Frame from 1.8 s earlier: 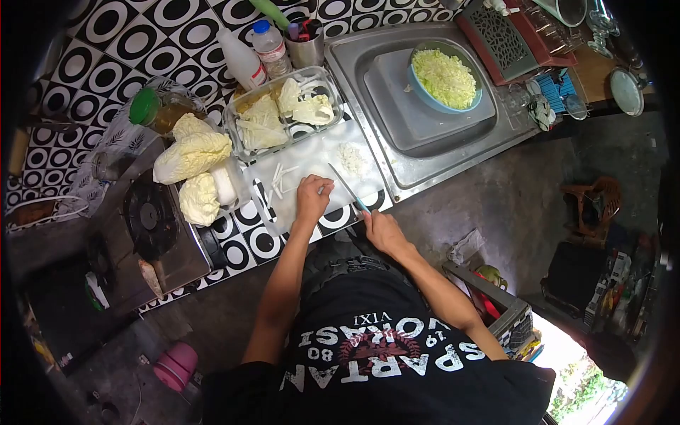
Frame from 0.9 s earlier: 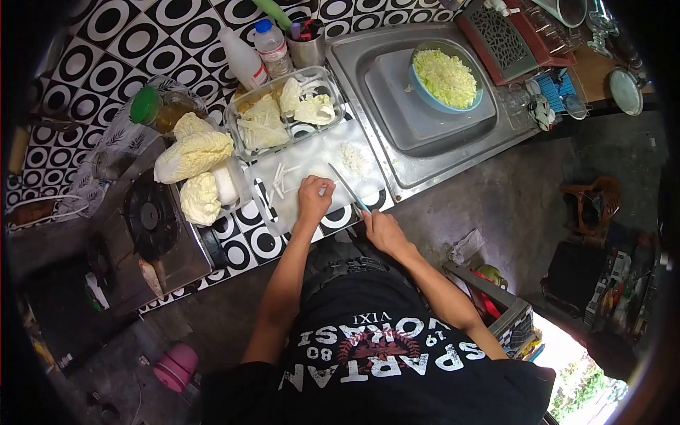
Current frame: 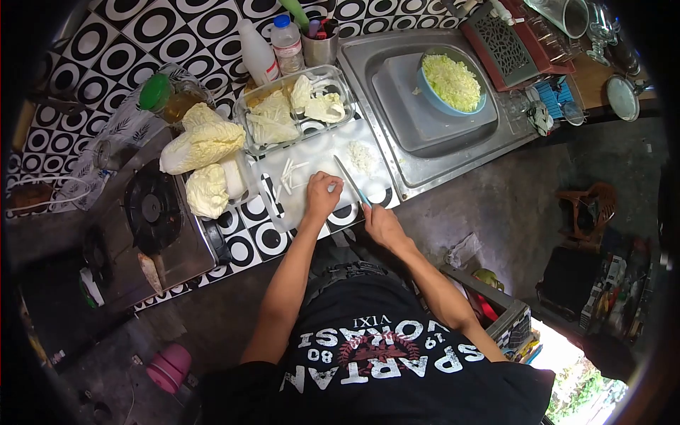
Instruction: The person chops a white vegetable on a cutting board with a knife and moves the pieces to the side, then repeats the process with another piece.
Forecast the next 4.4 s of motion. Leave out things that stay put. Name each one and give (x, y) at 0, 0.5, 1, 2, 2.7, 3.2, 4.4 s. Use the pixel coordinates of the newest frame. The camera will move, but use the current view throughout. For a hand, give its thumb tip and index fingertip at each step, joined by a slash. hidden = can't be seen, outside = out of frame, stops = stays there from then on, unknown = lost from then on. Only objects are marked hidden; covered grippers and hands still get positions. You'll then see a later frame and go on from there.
knife with light blue handle: (354, 185) (346, 174) (351, 189) (337, 171) (343, 184) (348, 174) (355, 179)
right hand: (365, 206)/(373, 217) (356, 195)/(364, 206) (360, 211)/(368, 219) (350, 191)/(358, 199) (353, 205)/(362, 215) (358, 195)/(366, 207) (367, 200)/(372, 214)

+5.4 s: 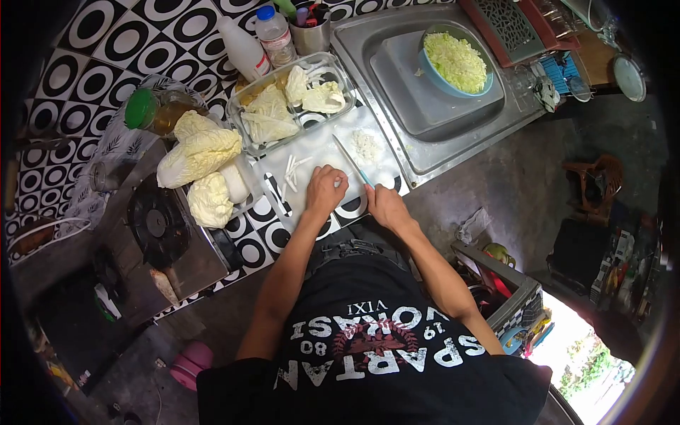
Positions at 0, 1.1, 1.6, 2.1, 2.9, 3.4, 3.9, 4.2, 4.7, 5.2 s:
knife with light blue handle: (355, 165) (351, 169) (360, 183) (348, 164) (352, 173) (343, 163) (351, 175) (346, 168) (344, 169) (350, 179)
right hand: (367, 187)/(377, 197) (362, 191)/(371, 199) (369, 204)/(378, 213) (359, 184)/(369, 194) (362, 194)/(371, 205) (355, 184)/(364, 193) (360, 196)/(368, 206) (357, 189)/(365, 198) (355, 187)/(365, 197) (360, 201)/(368, 210)

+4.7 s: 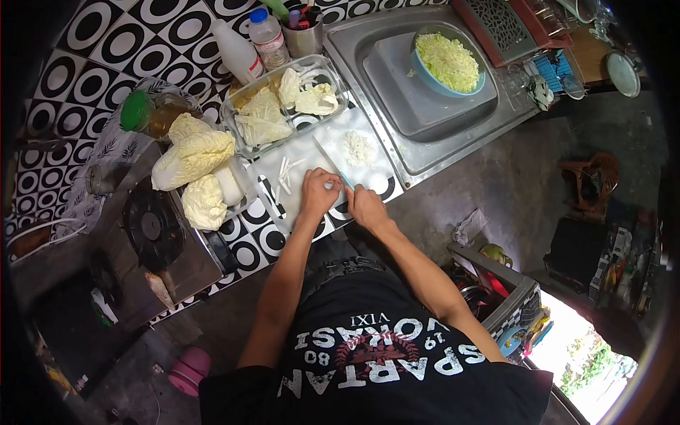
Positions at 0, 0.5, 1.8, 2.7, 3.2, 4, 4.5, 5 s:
knife with light blue handle: (337, 170) (343, 180) (349, 184) (340, 179) (354, 169) (342, 169) (341, 172) (348, 179)
white cabbage stem strip: hidden hidden hidden (295, 166) (333, 175) (341, 180) stops
left hand: (337, 183)/(338, 181) (336, 182)/(336, 179) (319, 185)/(315, 173) (296, 169)/(294, 163) (333, 177)/(329, 175) (335, 184)/(338, 181) stops
right hand: (348, 188)/(358, 198) (353, 202)/(362, 211) (363, 204)/(369, 213) (356, 196)/(367, 202) (364, 189)/(374, 202) (354, 189)/(363, 198) (353, 192)/(363, 201) (354, 201)/(365, 210)

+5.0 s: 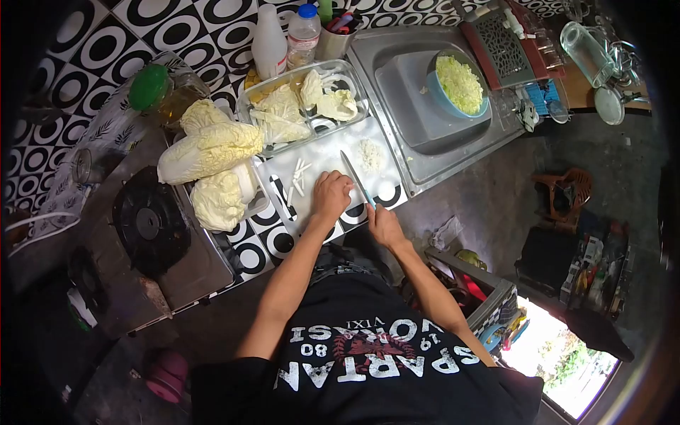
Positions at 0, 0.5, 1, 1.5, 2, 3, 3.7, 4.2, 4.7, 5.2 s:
knife with light blue handle: (360, 185) (357, 174) (351, 168) (353, 175) (359, 186) (349, 172) (352, 177) (347, 175) (348, 181) (354, 195)
left hand: (348, 187)/(349, 185) (351, 179)/(348, 179) (352, 183)/(351, 183) (347, 185)/(348, 183) (349, 185)/(350, 183) (347, 185)/(347, 183) (346, 186)/(346, 184) (346, 186)/(346, 184) (346, 187)/(347, 183) (309, 174)/(305, 163)
right hand: (367, 207)/(374, 215) (368, 193)/(376, 204) (361, 186)/(368, 195) (362, 196)/(369, 204) (369, 206)/(376, 216) (360, 193)/(365, 202) (362, 199)/(367, 209) (358, 194)/(364, 204) (359, 203)/(365, 210) (367, 214)/(373, 220)

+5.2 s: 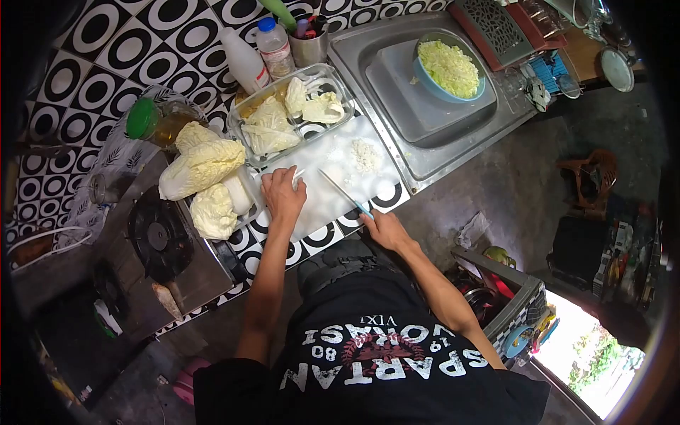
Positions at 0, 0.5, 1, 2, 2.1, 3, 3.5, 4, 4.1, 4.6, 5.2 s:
knife with light blue handle: (350, 198) (365, 185) (359, 181) (351, 175) (349, 171) (352, 180) (346, 170) (346, 175) (345, 172) (347, 179) (350, 184)
white cabbage stem strip: (297, 174) (297, 168) (346, 184) (341, 191) (339, 193) stops
left hand: (300, 180)/(296, 170) (293, 176)/(293, 171) (345, 189)/(346, 187) stops
right hand: (363, 215)/(373, 221) (372, 208)/(382, 217) (371, 202)/(379, 215) (361, 195)/(370, 204) (360, 191)/(369, 201) (363, 202)/(373, 211) (357, 191)/(366, 201) (356, 196)/(365, 204) (356, 194)/(365, 202) (358, 200)/(367, 208) (360, 207)/(369, 213)

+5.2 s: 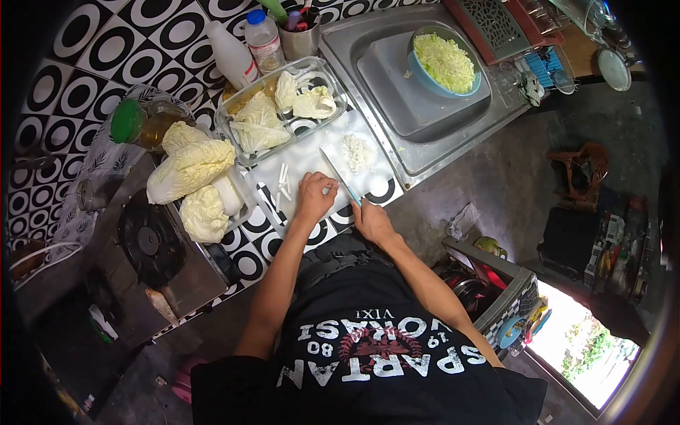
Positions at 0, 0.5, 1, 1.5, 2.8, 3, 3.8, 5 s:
bunch of white cabbage stem strips: (284, 181) (284, 181) (284, 181) (284, 181) (284, 181) (284, 181) (281, 181) (317, 182)
left hand: (335, 187)/(335, 185) (335, 188)/(334, 185) (335, 189)/(335, 185) (334, 189)/(335, 188) (336, 189)/(335, 187) (337, 188)/(335, 188) (281, 192)/(272, 184) (322, 186)/(322, 181)
right hand: (353, 204)/(362, 210) (352, 202)/(362, 210) (347, 194)/(357, 202) (345, 196)/(354, 202) (347, 194)/(357, 200) (354, 188)/(363, 192) (374, 193)/(382, 194) (364, 199)/(369, 191)

